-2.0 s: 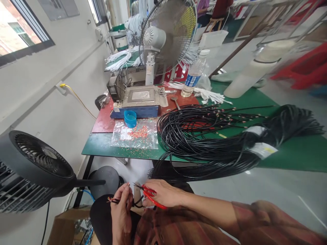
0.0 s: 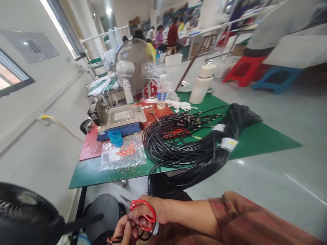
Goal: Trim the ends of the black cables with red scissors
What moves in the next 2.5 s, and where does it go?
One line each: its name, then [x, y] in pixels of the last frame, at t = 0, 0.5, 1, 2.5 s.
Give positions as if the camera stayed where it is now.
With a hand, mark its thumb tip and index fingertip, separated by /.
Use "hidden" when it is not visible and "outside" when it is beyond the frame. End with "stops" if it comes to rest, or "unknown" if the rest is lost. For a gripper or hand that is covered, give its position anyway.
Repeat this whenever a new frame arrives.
black cable with stripped ends: [146, 236] [143, 244] [141, 241] [139, 239]

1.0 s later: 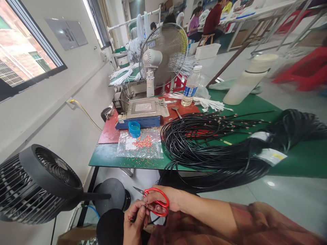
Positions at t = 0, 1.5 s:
left hand: [144, 206]/[147, 213] [138, 200]/[141, 198]

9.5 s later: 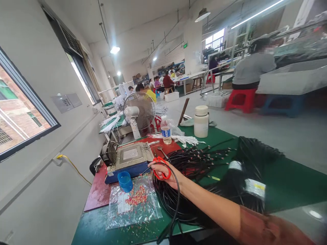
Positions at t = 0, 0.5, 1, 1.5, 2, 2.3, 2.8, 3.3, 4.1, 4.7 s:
red-handled scissors: [159, 168] [201, 137] outside outside outside outside outside outside outside outside
black cable with stripped ends: [178, 197] [176, 220] hidden hidden hidden hidden hidden hidden hidden hidden
right hand: [152, 166]/[150, 167] [195, 140]/[199, 144] outside outside outside outside outside outside outside outside

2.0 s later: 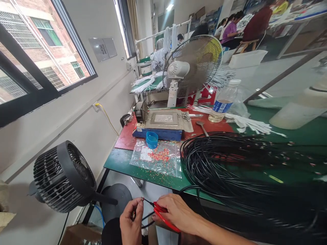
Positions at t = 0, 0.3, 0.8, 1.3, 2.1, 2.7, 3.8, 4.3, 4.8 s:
red-handled scissors: [160, 213] [160, 213] [154, 201] [158, 209] [158, 208] [158, 206] stops
black cable with stripped ends: [148, 220] [148, 225] [155, 230] [161, 236] [163, 240] [161, 236] [162, 237] [160, 233] [158, 231]
left hand: [142, 203]/[142, 202] [142, 203]/[143, 202] [146, 210]/[146, 206] unknown
right hand: [152, 215]/[167, 219] [152, 214]/[167, 219] [144, 200]/[150, 213] [148, 208]/[152, 219] [147, 202]/[152, 214] [148, 201]/[154, 216] [149, 204]/[153, 213] [148, 200]/[154, 211] [148, 205]/[156, 213]

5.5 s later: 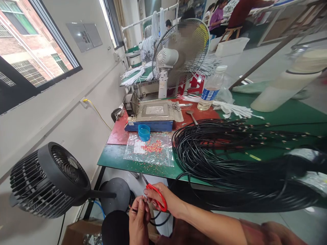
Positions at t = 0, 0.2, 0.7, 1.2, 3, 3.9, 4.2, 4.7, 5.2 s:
red-handled scissors: [154, 193] [153, 194] [154, 195] [154, 193] [155, 189] [151, 187] [153, 186] [153, 188] [153, 190]
black cable with stripped ends: [158, 223] [158, 223] [156, 219] [156, 218] [151, 214] [151, 208] [153, 206] [154, 212] [155, 217]
left hand: [141, 199]/[146, 201] [142, 200]/[146, 200] [142, 200]/[145, 199] [142, 200]/[144, 198] [139, 197]/[139, 197] [147, 202]/[145, 204] [149, 203]/[148, 205] [148, 201]/[149, 205] [145, 199]/[147, 201]
right hand: [145, 190]/[149, 201] [144, 193]/[148, 203] [144, 193]/[150, 203] [145, 192]/[150, 201] [144, 197]/[146, 195] [145, 195]/[143, 193] [149, 194]/[146, 193] [146, 193]/[146, 193] [145, 195]/[144, 197]

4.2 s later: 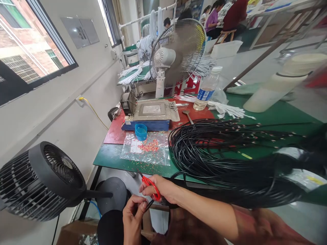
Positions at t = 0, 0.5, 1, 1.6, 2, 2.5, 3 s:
red-handled scissors: [149, 185] [149, 187] [149, 189] [149, 197] [150, 197] [152, 194] [150, 196]
black cable with stripped ends: [149, 206] [150, 211] [150, 216] [150, 217] [150, 217] [149, 214] [147, 213]
left hand: [145, 202]/[144, 204] [144, 201]/[144, 204] [141, 199]/[143, 201] [141, 199]/[142, 200] [140, 199]/[142, 199] [140, 199]/[139, 194] [141, 199]/[140, 195]
right hand: [145, 193]/[142, 192] [142, 193]/[142, 192] [140, 195]/[140, 196] [144, 203]/[142, 198] [144, 203]/[150, 201] [145, 200]/[149, 198] [144, 197]/[148, 199]

